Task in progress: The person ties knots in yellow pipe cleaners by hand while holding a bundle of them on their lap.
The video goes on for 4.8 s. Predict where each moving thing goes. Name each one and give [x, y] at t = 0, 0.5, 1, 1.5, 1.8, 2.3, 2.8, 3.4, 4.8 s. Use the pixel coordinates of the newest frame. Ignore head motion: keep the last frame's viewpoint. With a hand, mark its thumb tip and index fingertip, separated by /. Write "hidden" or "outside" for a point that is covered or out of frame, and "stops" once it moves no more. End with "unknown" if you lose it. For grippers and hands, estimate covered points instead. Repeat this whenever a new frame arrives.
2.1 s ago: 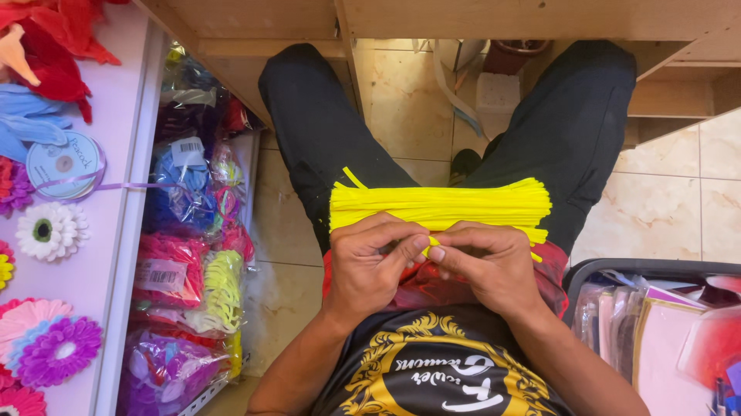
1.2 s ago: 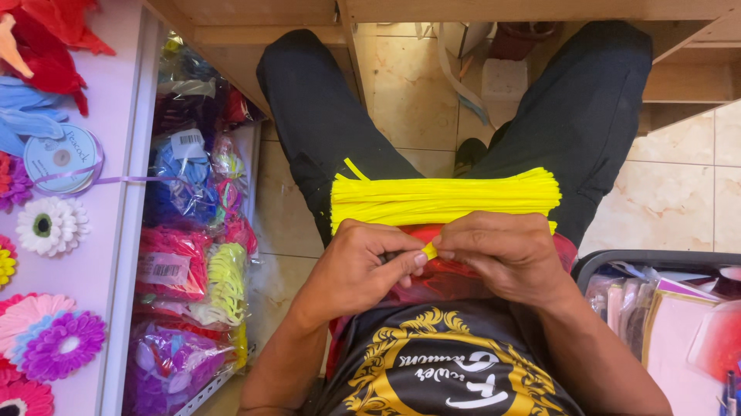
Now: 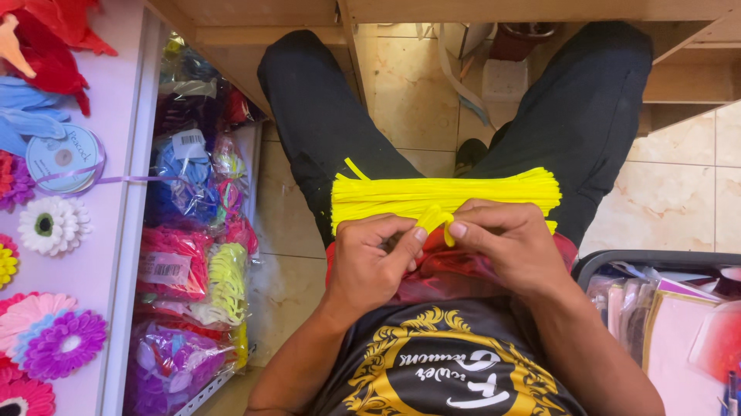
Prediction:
yellow pipe cleaner: [437, 222] [433, 215] [431, 240] [434, 238] [447, 191] hidden hidden hidden hidden
yellow pipe cleaner: hidden hidden hidden hidden hidden hidden hidden [445, 265] [414, 228]
left hand: [421, 229]/[425, 243] [428, 226]/[427, 241] [429, 244]/[423, 259] [423, 247]/[415, 254] [430, 191]/[419, 193] [490, 156]/[495, 130] [428, 215]/[435, 211] [294, 241]/[310, 227] [393, 195]/[399, 207]
right hand: [451, 225]/[440, 228] [438, 222]/[442, 215] [436, 242]/[425, 236] [453, 231]/[441, 218] [481, 220]/[474, 216] [455, 217]/[447, 203] [462, 215]/[461, 211] [571, 296]/[547, 305] [452, 246]/[410, 268]

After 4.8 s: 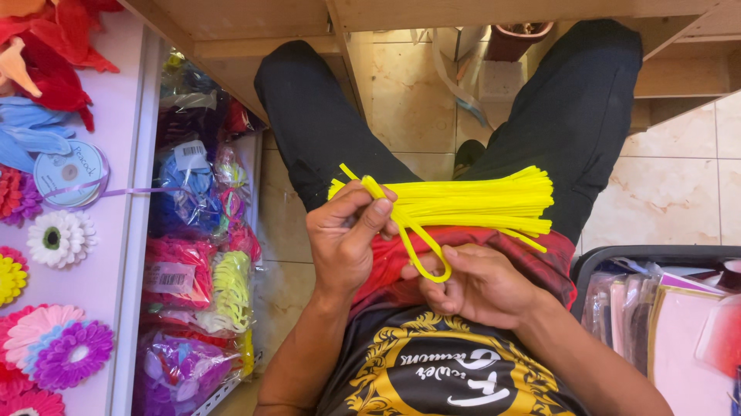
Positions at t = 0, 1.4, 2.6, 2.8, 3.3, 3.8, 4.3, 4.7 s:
yellow pipe cleaner: [408, 231] [425, 239] [421, 232] [421, 232] [420, 237] [438, 249] [440, 263] [428, 232]
left hand: [385, 199]/[391, 211] [425, 220]/[419, 233] [419, 209]/[422, 216] [418, 209]/[419, 220] [407, 211]/[412, 218] [435, 239]/[434, 239] [449, 262]/[451, 245] [428, 215]/[429, 208]
right hand: [446, 247]/[406, 271] [425, 267]/[425, 263] [424, 251]/[418, 247] [423, 254]/[419, 251] [454, 246]/[454, 221] [449, 237]/[442, 248] [447, 261]/[445, 252] [433, 228]/[423, 216]

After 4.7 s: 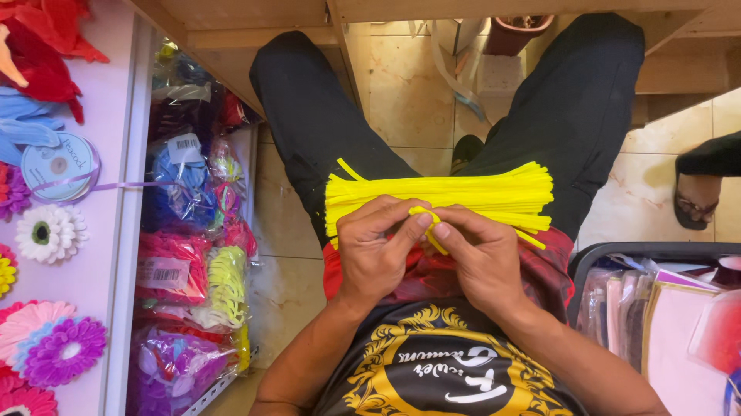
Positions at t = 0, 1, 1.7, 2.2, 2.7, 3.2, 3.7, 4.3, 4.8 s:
left hand: [430, 211]/[431, 205] [423, 217]/[427, 213] [416, 243]/[420, 254] [434, 239]/[431, 262] [421, 234]/[417, 260] [423, 232]/[415, 257] [429, 245]/[418, 258] [435, 242]/[428, 260] [430, 236]/[414, 244]
right hand: [434, 225]/[424, 213] [434, 226]/[433, 221] [449, 228]/[440, 217] [446, 208]/[449, 211] [444, 233]/[438, 234] [428, 222]/[429, 218] [429, 232]/[421, 229] [435, 226]/[435, 235] [441, 226]/[429, 217]

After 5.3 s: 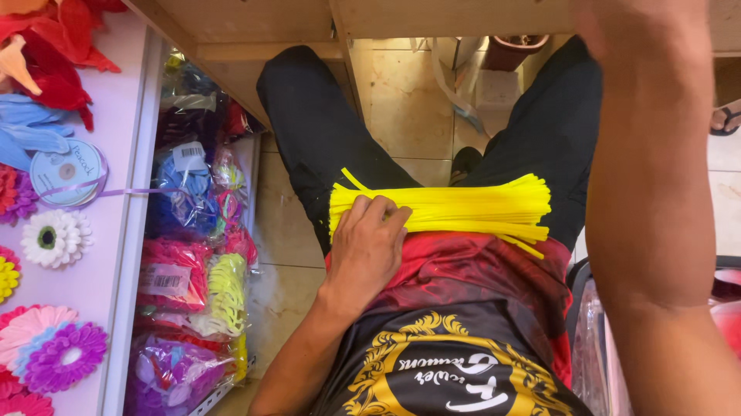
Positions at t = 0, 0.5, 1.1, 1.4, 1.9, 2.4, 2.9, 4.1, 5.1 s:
yellow pipe cleaner: hidden hidden hidden hidden hidden [423, 214] [434, 259] [430, 259] [392, 232]
left hand: [401, 229]/[410, 216] [370, 205]/[377, 201] [388, 229]/[388, 217] [380, 221]/[384, 220] [373, 212]/[361, 221] [352, 214]/[340, 226] [294, 209]/[285, 183] [426, 229]/[423, 238] [363, 199]/[373, 202]
right hand: [486, 47]/[469, 45] [426, 219]/[427, 213] [432, 219]/[437, 219] [445, 212]/[450, 214] [452, 213]/[462, 212] [460, 221]/[462, 214] [594, 287]/[541, 296] [424, 247]/[424, 236] [434, 277]/[416, 274]

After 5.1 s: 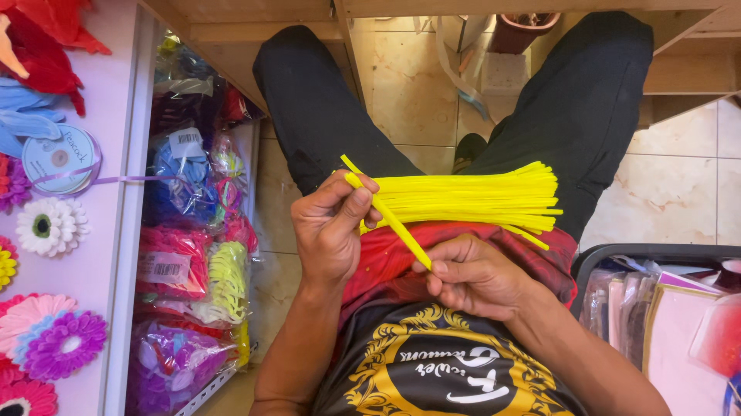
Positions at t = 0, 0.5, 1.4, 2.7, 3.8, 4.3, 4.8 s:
yellow pipe cleaner: [393, 223] [408, 251] [428, 225] [412, 220] [445, 228] [436, 235] [427, 219]
left hand: [362, 189]/[373, 192] [390, 197]/[398, 195] [423, 226]/[432, 221] [402, 196]/[404, 203] [438, 224]/[438, 226] [436, 220]/[434, 229] [432, 219]/[427, 206]
right hand: [436, 269]/[417, 266] [410, 270]/[399, 269] [422, 247]/[422, 252] [421, 246]/[416, 238] [466, 206]/[473, 196] [435, 228]/[437, 218] [431, 235]/[436, 224]

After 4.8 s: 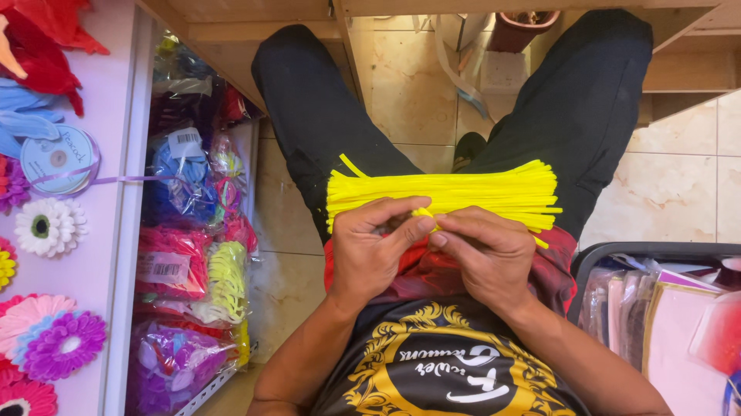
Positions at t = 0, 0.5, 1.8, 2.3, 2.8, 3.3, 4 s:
left hand: [431, 218]/[426, 205] [426, 208]/[427, 218] [427, 232]/[421, 250] [429, 227]/[419, 244] [429, 232]/[425, 246] [436, 244]/[424, 259] [401, 217]/[394, 208]
right hand: [430, 235]/[435, 223] [432, 228]/[432, 222] [450, 223]/[440, 223] [436, 222]/[438, 217] [437, 223]/[435, 217] [432, 235]/[426, 212] [438, 219]/[433, 218]

